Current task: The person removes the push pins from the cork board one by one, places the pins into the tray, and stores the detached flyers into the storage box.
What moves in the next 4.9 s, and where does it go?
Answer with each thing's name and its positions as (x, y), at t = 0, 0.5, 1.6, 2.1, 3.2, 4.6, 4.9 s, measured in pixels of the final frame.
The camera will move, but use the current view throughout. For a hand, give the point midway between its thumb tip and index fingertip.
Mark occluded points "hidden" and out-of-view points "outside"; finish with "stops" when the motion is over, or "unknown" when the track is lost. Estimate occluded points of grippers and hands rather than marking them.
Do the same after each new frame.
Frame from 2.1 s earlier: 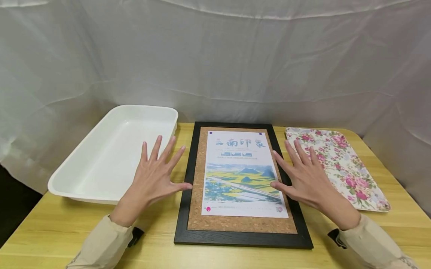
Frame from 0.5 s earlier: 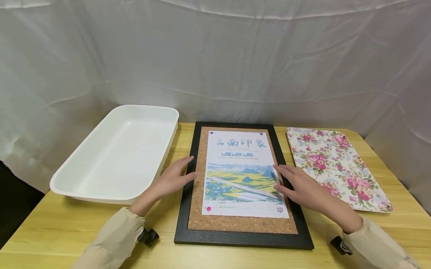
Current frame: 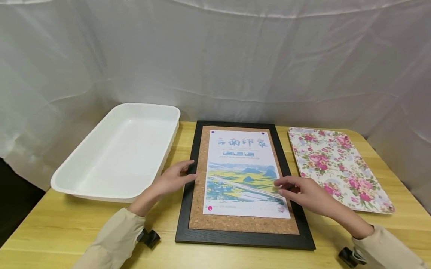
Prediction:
right hand: (277, 188) (283, 200) (282, 209) stops

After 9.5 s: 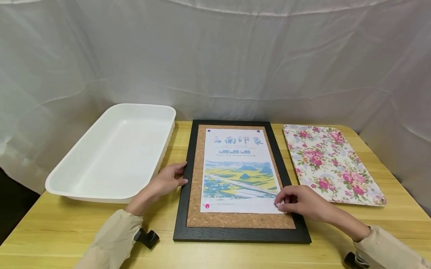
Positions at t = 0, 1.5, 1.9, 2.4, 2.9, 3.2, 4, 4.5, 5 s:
pale pink push pin: (278, 205) (284, 172) (288, 162) (294, 150) (295, 140) (297, 137) (302, 143) stops
right hand: (277, 205) (285, 172) (288, 162) (294, 150) (295, 140) (298, 137) (302, 142) stops

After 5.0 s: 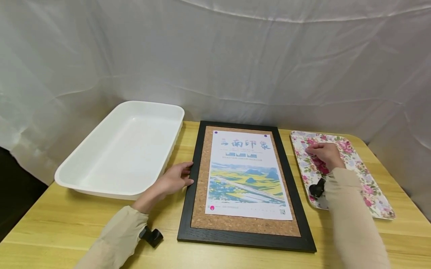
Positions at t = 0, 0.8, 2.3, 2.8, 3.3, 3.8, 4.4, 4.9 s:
right hand: (308, 150) (311, 147) (267, 161) (240, 180) (225, 198) (216, 205) (213, 208) (212, 211)

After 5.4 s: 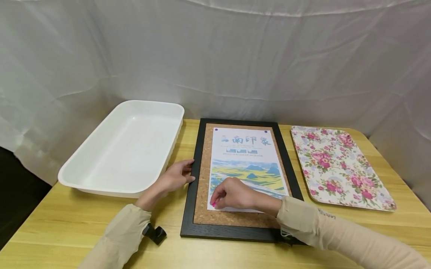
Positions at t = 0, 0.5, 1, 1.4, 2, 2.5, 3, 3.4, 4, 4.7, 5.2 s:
bright pink push pin: (213, 204) (213, 204) (213, 203) (213, 204) (213, 205) (214, 204) (214, 205) (214, 205) (218, 200) (232, 181) (249, 161)
right hand: (215, 207) (216, 207) (215, 207) (214, 206) (214, 208) (214, 208) (214, 208) (214, 208) (218, 205) (231, 184) (250, 163)

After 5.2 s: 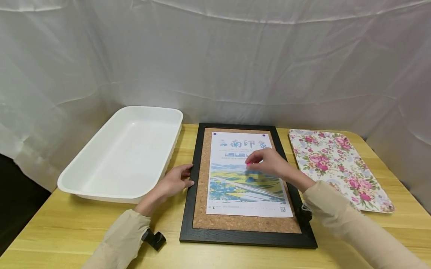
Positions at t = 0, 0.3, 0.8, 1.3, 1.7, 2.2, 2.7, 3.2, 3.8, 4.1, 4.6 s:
bright pink push pin: (248, 164) (263, 151) (279, 143) (298, 138) (301, 141) (308, 143) (309, 148) (311, 147) hidden hidden hidden
right hand: (248, 166) (264, 152) (281, 143) (299, 139) (305, 142) (310, 145) (311, 146) (311, 146) (315, 144) (315, 141) (303, 133)

